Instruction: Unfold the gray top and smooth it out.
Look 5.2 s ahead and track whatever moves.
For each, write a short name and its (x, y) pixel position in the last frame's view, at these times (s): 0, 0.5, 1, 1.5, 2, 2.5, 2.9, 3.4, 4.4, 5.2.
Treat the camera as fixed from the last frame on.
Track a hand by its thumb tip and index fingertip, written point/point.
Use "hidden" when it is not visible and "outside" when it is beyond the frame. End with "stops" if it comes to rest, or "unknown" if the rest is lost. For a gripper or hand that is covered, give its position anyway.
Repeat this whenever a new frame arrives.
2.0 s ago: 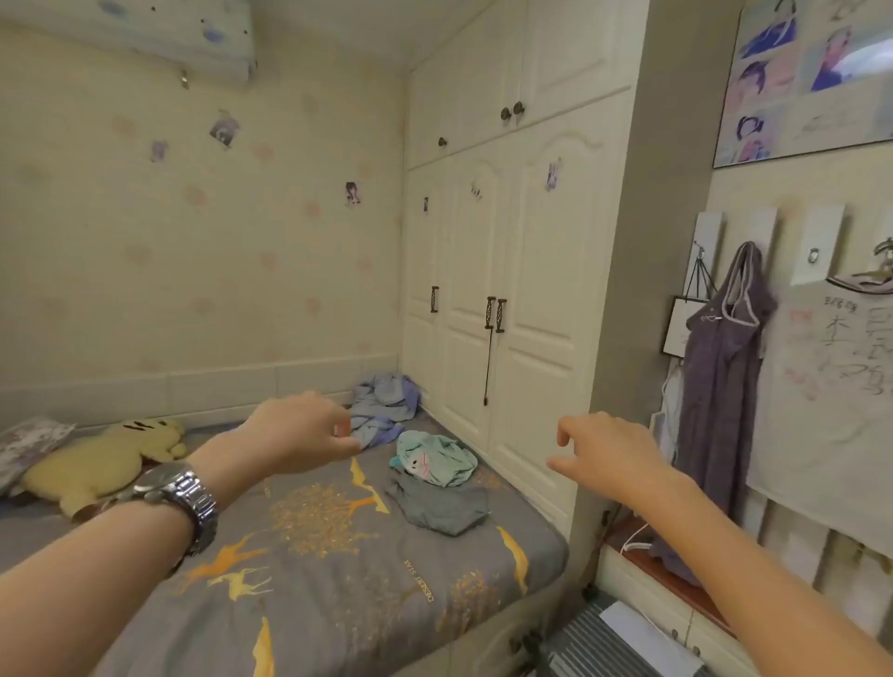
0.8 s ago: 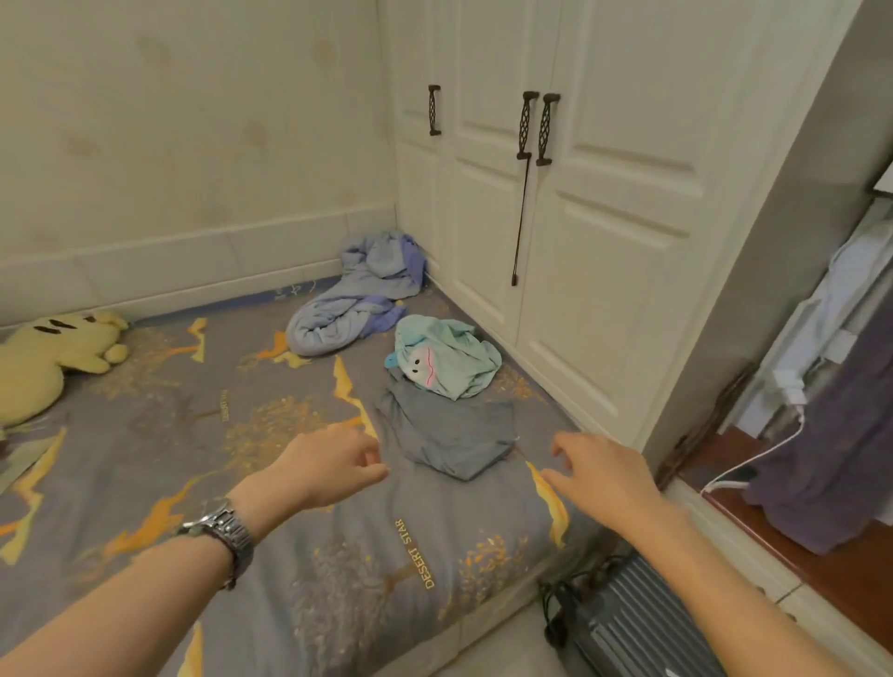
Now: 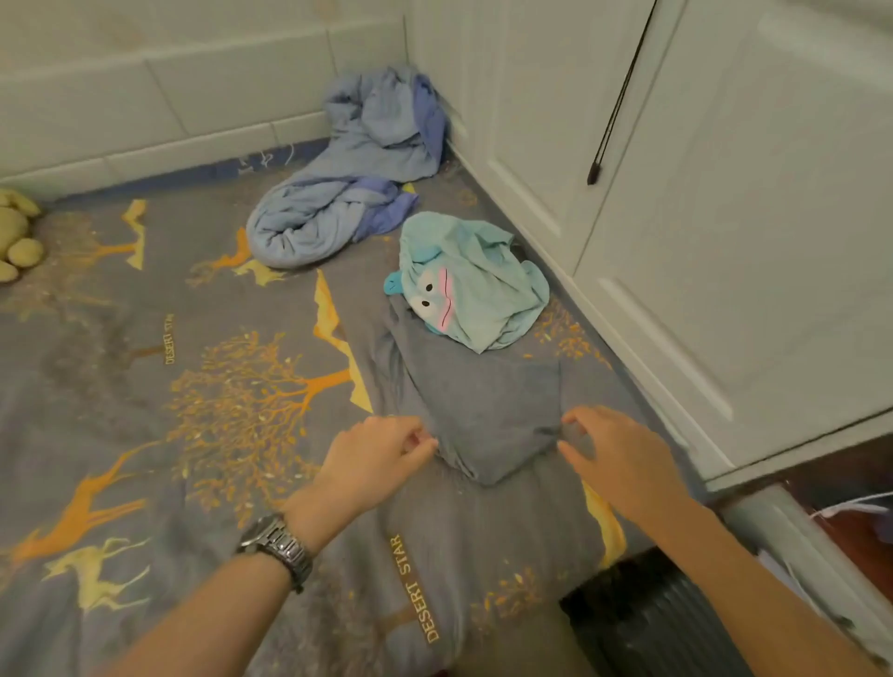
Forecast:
gray polo shirt: (472, 405) (472, 405) (472, 405) (492, 396) (466, 397) (428, 383) (416, 401) (395, 437) (397, 449) (381, 431)
left hand: (437, 437)/(425, 447) (447, 380)/(444, 385) (469, 367)/(463, 352) (494, 357)/(478, 347) (473, 357)/(457, 336) (400, 394)/(377, 365) (368, 423)/(370, 394) (323, 457)/(344, 441) (374, 373)/(351, 380) (306, 367)/(308, 370)
right hand: (560, 441)/(565, 424) (538, 376)/(540, 362) (538, 363)/(539, 352) (543, 365)/(542, 361) (519, 399)/(510, 392) (466, 439)/(455, 436) (417, 468)/(404, 467) (368, 527)/(358, 521) (429, 369)/(429, 356) (409, 343)/(409, 327)

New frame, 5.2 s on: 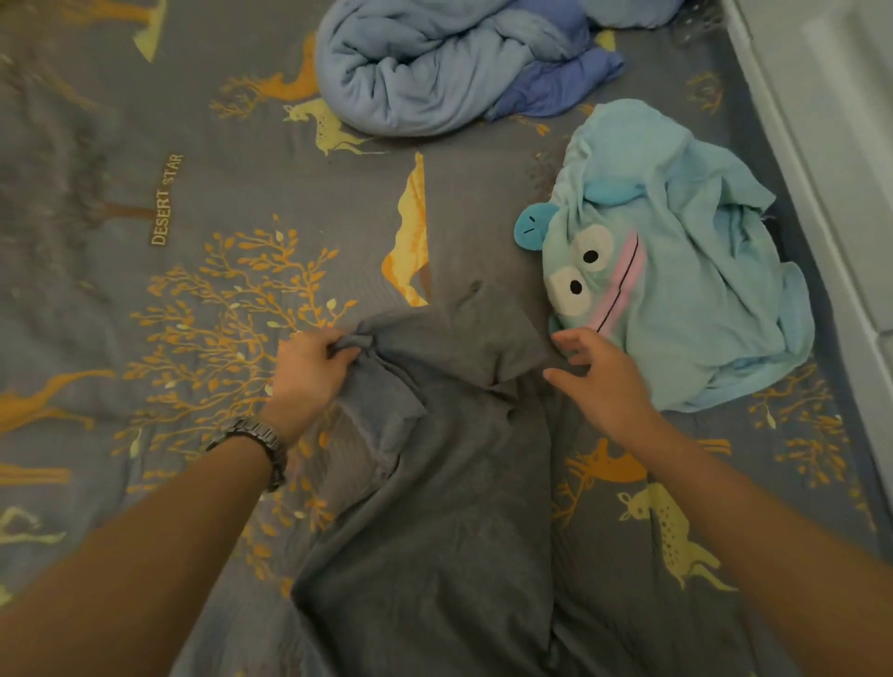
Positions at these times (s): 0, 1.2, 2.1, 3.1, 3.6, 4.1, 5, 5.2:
gray polo shirt: (449, 516) (407, 484) (406, 456) (399, 454) (409, 458) (419, 453) (410, 447) (409, 446)
left hand: (354, 347)/(357, 348) (263, 336)/(258, 328) (262, 308)/(261, 319) (278, 304)/(279, 305) (274, 321)/(259, 325) (285, 328)/(287, 331) (230, 378)/(227, 379) (168, 325)/(170, 325)
right hand: (544, 368)/(551, 334) (428, 338)/(428, 323) (394, 308)/(408, 311) (307, 304)/(320, 309) (331, 279)/(323, 272) (412, 307)/(419, 300) (477, 309)/(496, 320) (483, 270)/(496, 280)

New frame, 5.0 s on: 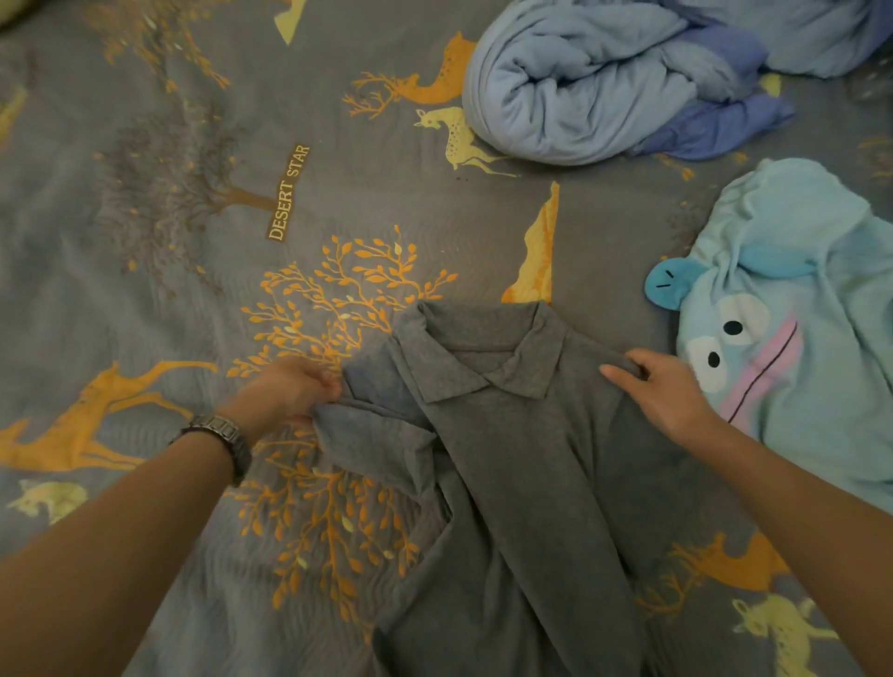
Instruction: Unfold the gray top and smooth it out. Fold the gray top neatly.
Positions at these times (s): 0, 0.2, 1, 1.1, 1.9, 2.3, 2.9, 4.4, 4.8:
gray polo shirt: (509, 503) (509, 502) (512, 529) (507, 524) (487, 565) (505, 580) outside (439, 594) (440, 603)
left hand: (331, 394)/(333, 398) (283, 331)/(284, 331) (277, 442)/(252, 421) (249, 471)/(223, 452) (337, 611)/(311, 612) outside outside (249, 461)/(240, 462) (191, 473)/(183, 489)
right hand: (603, 367)/(629, 386) (621, 328)/(630, 339) (345, 538)/(380, 491) (354, 549)/(376, 498) (481, 655)/(505, 619) outside outside (347, 422)/(342, 392) (347, 430)/(341, 390)

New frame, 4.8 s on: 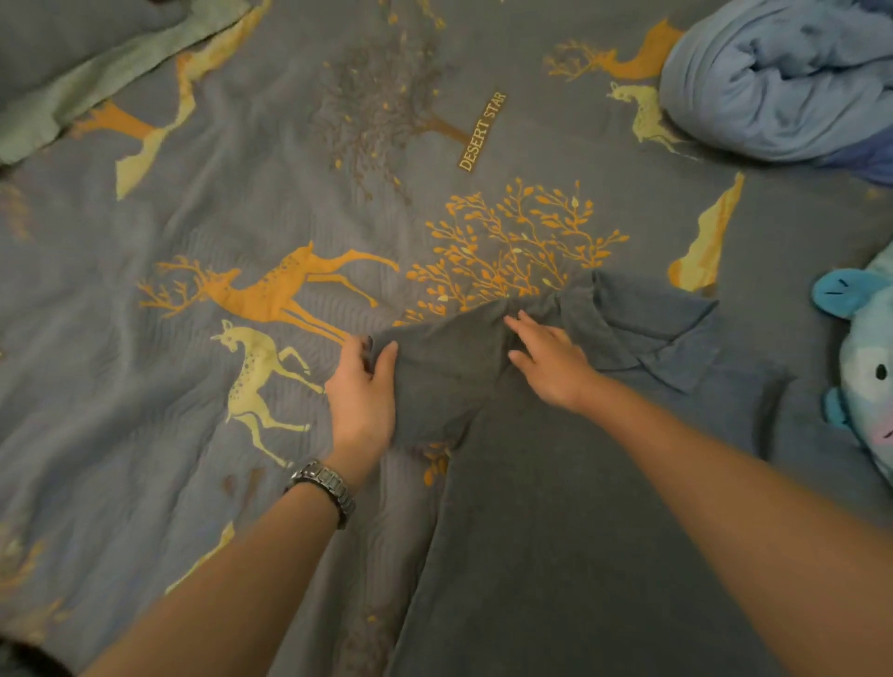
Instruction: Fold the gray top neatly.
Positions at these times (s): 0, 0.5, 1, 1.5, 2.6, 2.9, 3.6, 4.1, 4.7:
gray polo shirt: (600, 510) (598, 506) (580, 506) (578, 506) (664, 528) (673, 541) (674, 522) (683, 527) (672, 537)
left hand: (389, 342)/(380, 354) (397, 352)/(380, 353) (417, 412)/(399, 352) (410, 410)/(385, 362) (590, 518)/(612, 452) (667, 394)/(643, 392) (771, 387)/(754, 379) (773, 404)/(772, 393) (776, 473)/(791, 393)
right hand: (510, 349)/(505, 314) (501, 381)/(511, 316) (486, 395)/(496, 312) (498, 364)/(512, 301) (535, 376)/(538, 290) (673, 389)/(699, 329) (802, 477)/(822, 449) (890, 510)/outside (847, 525)/outside

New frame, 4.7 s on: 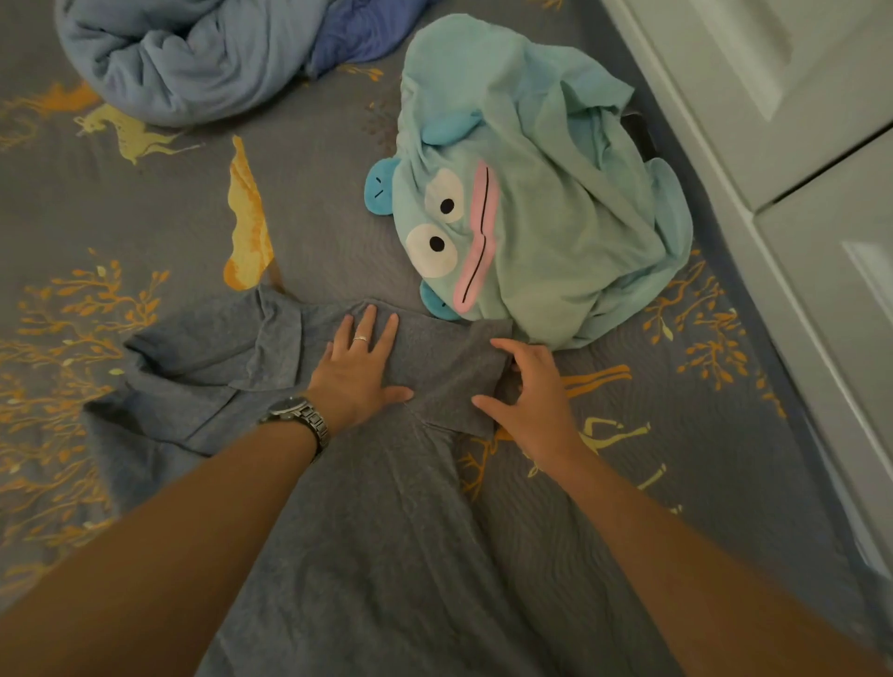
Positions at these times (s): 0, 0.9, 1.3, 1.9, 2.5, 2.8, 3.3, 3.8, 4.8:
gray polo shirt: (356, 516) (374, 516) (348, 557) (349, 552) (339, 536) (339, 536) (345, 507) (336, 495) (311, 481)
left hand: (415, 388)/(392, 309) (505, 340)/(502, 329) (436, 386)/(440, 373) (337, 476)/(342, 468) (282, 480)/(286, 478) (83, 427)/(84, 414) (123, 406)/(99, 404) (99, 388)/(99, 377) (123, 380)/(128, 350)
right hand: (473, 397)/(491, 339) (473, 419)/(503, 399) (466, 440)/(475, 439) (450, 486)/(433, 475) (397, 450)/(400, 443) (331, 346)/(337, 314) (314, 329)/(325, 288) (325, 297)/(334, 275) (294, 313)/(262, 290)

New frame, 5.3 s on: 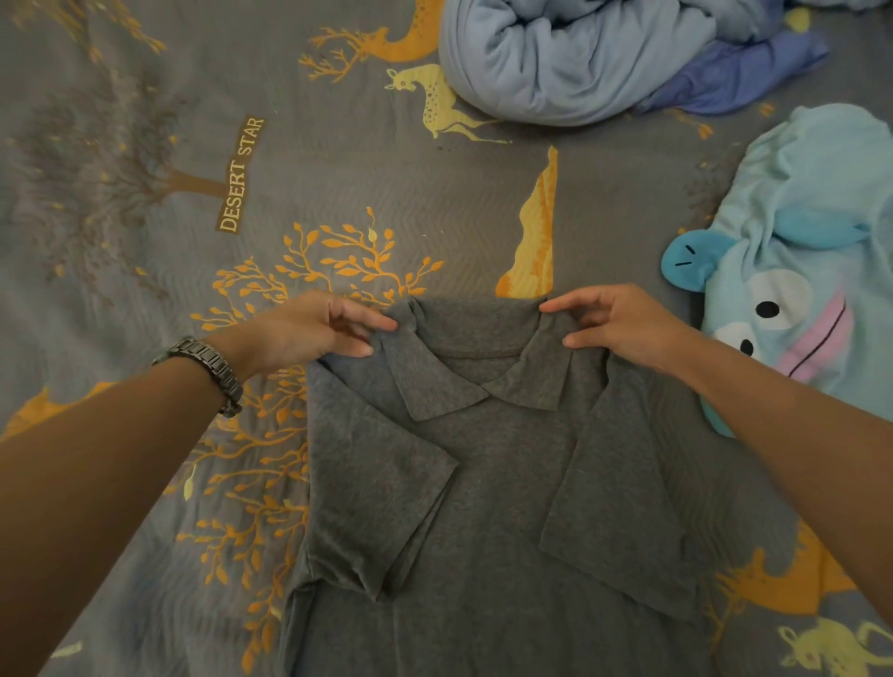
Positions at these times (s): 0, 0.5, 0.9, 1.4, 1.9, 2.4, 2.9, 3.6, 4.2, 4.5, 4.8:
gray polo shirt: (491, 528) (500, 509) outside outside outside outside (498, 674) (472, 512) (477, 569) outside (487, 656)
left hand: (368, 355)/(396, 329) (358, 306)/(394, 261) (333, 477)/(381, 482) outside (390, 651)/(392, 654) (395, 588)/(387, 588) (348, 457)/(335, 447) (300, 343)/(293, 326) (203, 438)/(209, 406) (121, 646)/(143, 662) outside
right hand: (570, 344)/(544, 309) (606, 298)/(582, 251) (687, 445)/(651, 399) (642, 652)/outside (594, 672)/(592, 645) (586, 632)/(593, 601) (620, 478)/(620, 433) (607, 339)/(624, 308) (727, 421)/(721, 382) (786, 553)/(794, 550) (759, 650)/(740, 663)

